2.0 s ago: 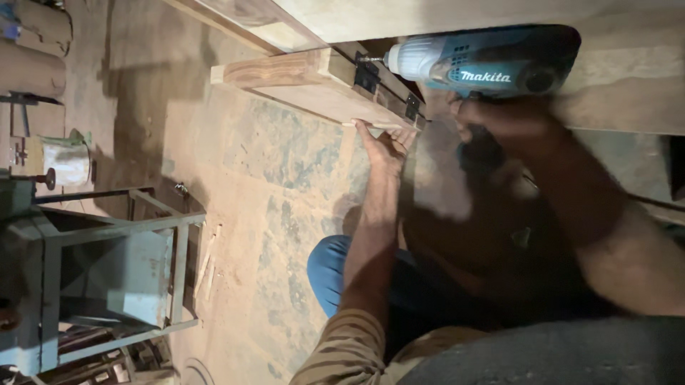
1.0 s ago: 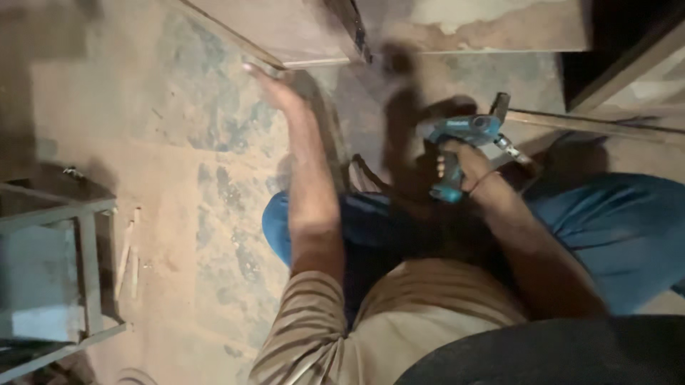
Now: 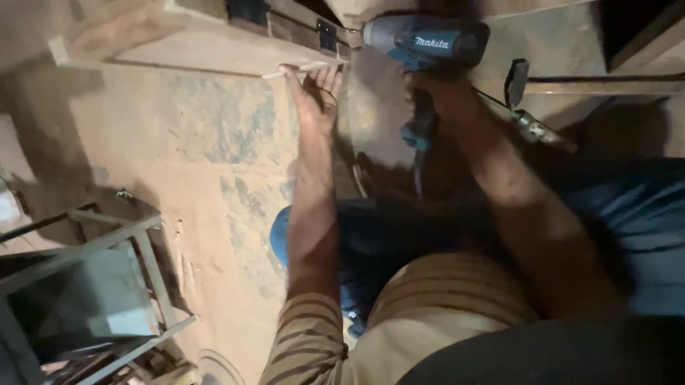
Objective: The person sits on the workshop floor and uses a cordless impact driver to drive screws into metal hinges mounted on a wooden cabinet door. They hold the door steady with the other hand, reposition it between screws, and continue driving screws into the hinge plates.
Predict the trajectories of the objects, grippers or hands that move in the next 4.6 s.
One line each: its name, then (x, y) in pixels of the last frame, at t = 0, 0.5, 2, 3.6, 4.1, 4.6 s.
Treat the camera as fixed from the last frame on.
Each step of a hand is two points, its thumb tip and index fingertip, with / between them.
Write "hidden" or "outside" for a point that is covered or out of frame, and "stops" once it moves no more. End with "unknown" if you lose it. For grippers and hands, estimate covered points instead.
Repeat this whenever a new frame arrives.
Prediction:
blue Makita impact driver: (426, 62) (420, 72) (389, 78) (423, 116) stops
wooden cabinet door with black hinges: (203, 45) (206, 44) (253, 69) (210, 56) stops
left hand: (276, 60)/(322, 54) (274, 67)/(316, 54) (261, 78)/(297, 66) (322, 75)/(335, 68) (329, 75)/(340, 68) (401, 104)/(407, 107)
right hand: (410, 81)/(408, 73) (407, 90)/(402, 85) (388, 91)/(377, 94) unknown

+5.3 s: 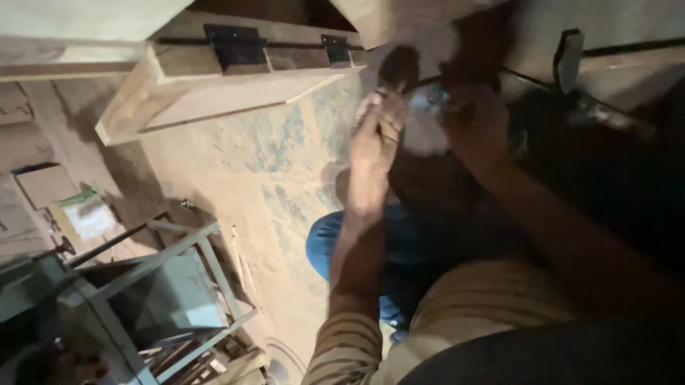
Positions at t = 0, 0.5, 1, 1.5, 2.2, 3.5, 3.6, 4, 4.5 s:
blue Makita impact driver: (441, 103) (440, 108) (419, 108) (405, 117) (421, 104) (426, 51) (425, 50) (424, 44) (425, 32)
small metal screw: hidden hidden (338, 97) (329, 102) (330, 88) (332, 48) stops
left hand: (377, 101)/(383, 99) (334, 104)/(335, 104) (333, 93)/(334, 85) (318, 101)/(324, 94) (320, 93)/(331, 87) (329, 56)/(335, 44) stops
right hand: (449, 102)/(453, 98) (432, 114)/(437, 112) (407, 131)/(407, 117) (394, 134)/(394, 128) (411, 131)/(405, 119) (413, 85)/(413, 84) (421, 75)/(419, 73) (425, 72)/(426, 63) (427, 55)/(425, 60)

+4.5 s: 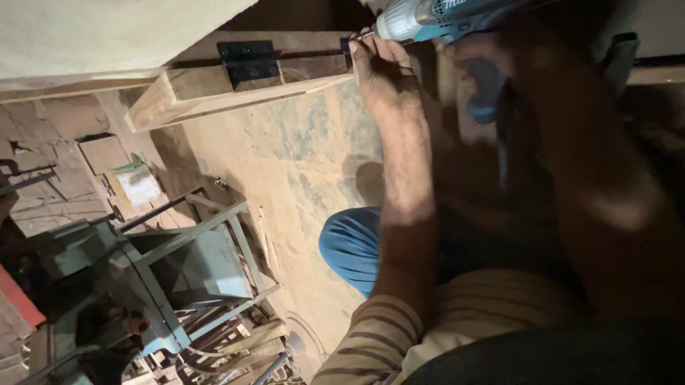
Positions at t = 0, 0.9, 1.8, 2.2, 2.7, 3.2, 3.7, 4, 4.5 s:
blue Makita impact driver: (458, 26) (460, 22) (454, 21) (455, 21) (453, 36) (448, 47) (454, 45) (481, 52) (465, 59)
wooden cabinet door with black hinges: (246, 89) (246, 89) (246, 89) (246, 89) (253, 82) (254, 81) (255, 75) stops
left hand: (352, 48)/(365, 35) (347, 44)/(363, 29) (349, 48)/(362, 38) (381, 89)/(386, 71) (193, 95)/(101, 105) (224, 104)/(110, 113) (222, 100)/(129, 78) (201, 103)/(130, 82) (204, 103)/(132, 86)
right hand: (457, 52)/(456, 57) (467, 61)/(462, 57) (466, 64)/(458, 65) (440, 48)/(459, 20) (444, 76)/(454, 40) (431, 78)/(432, 35) (430, 71)/(431, 65) (458, 72)/(459, 69) (447, 79)/(449, 72)

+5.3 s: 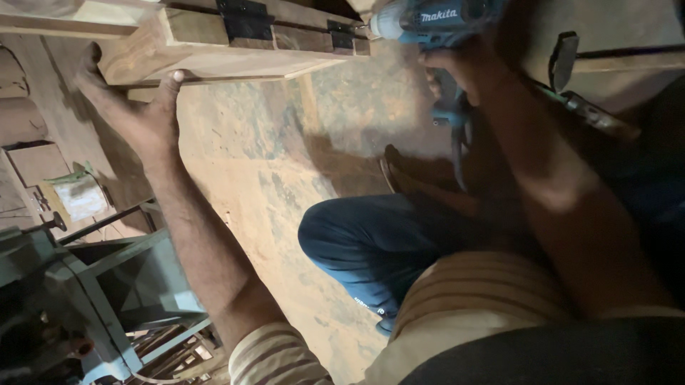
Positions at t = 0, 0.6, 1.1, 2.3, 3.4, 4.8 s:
blue Makita impact driver: (437, 36) (436, 36) (442, 38) (470, 113) stops
wooden cabinet door with black hinges: (230, 56) (241, 53) (252, 51) outside outside outside
left hand: (180, 84)/(100, 54) (192, 73)/(92, 12) (195, 68)/(119, 17) (405, 133)/(388, 101) (438, 151)/(430, 135) unknown
right hand: (419, 58)/(421, 53) (422, 63)/(423, 61) (418, 49)/(419, 48) outside outside (454, 11)/outside

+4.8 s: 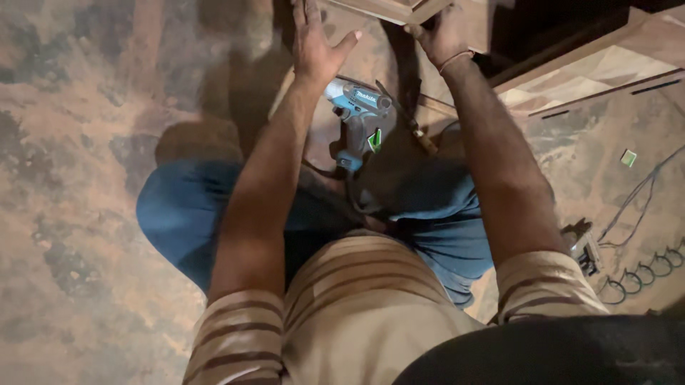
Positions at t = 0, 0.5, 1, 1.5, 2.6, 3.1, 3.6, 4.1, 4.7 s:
wooden cabinet door with black hinges: (391, 6) outside outside outside (380, 1) outside outside outside outside
right hand: (388, 18)/outside (387, 19)/outside (389, 21)/outside (399, 13)/outside (399, 17)/outside (397, 19)/outside (395, 19)/outside (397, 7)/outside (401, 14)/outside

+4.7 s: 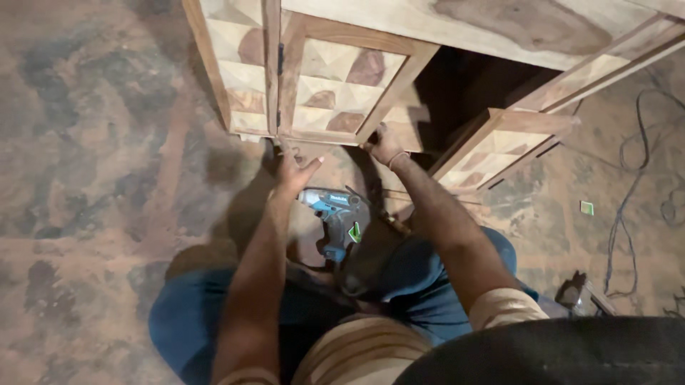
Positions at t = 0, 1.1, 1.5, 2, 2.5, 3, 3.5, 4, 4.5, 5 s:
wooden cabinet door with black hinges: (342, 86) (344, 112) (345, 115) (341, 120) (352, 86) (351, 85) (342, 88) (346, 86) stops
left hand: (331, 150)/(275, 116) (327, 149)/(264, 118) (314, 139)/(267, 123) (327, 140)/(267, 121) (330, 148)/(274, 119) stops

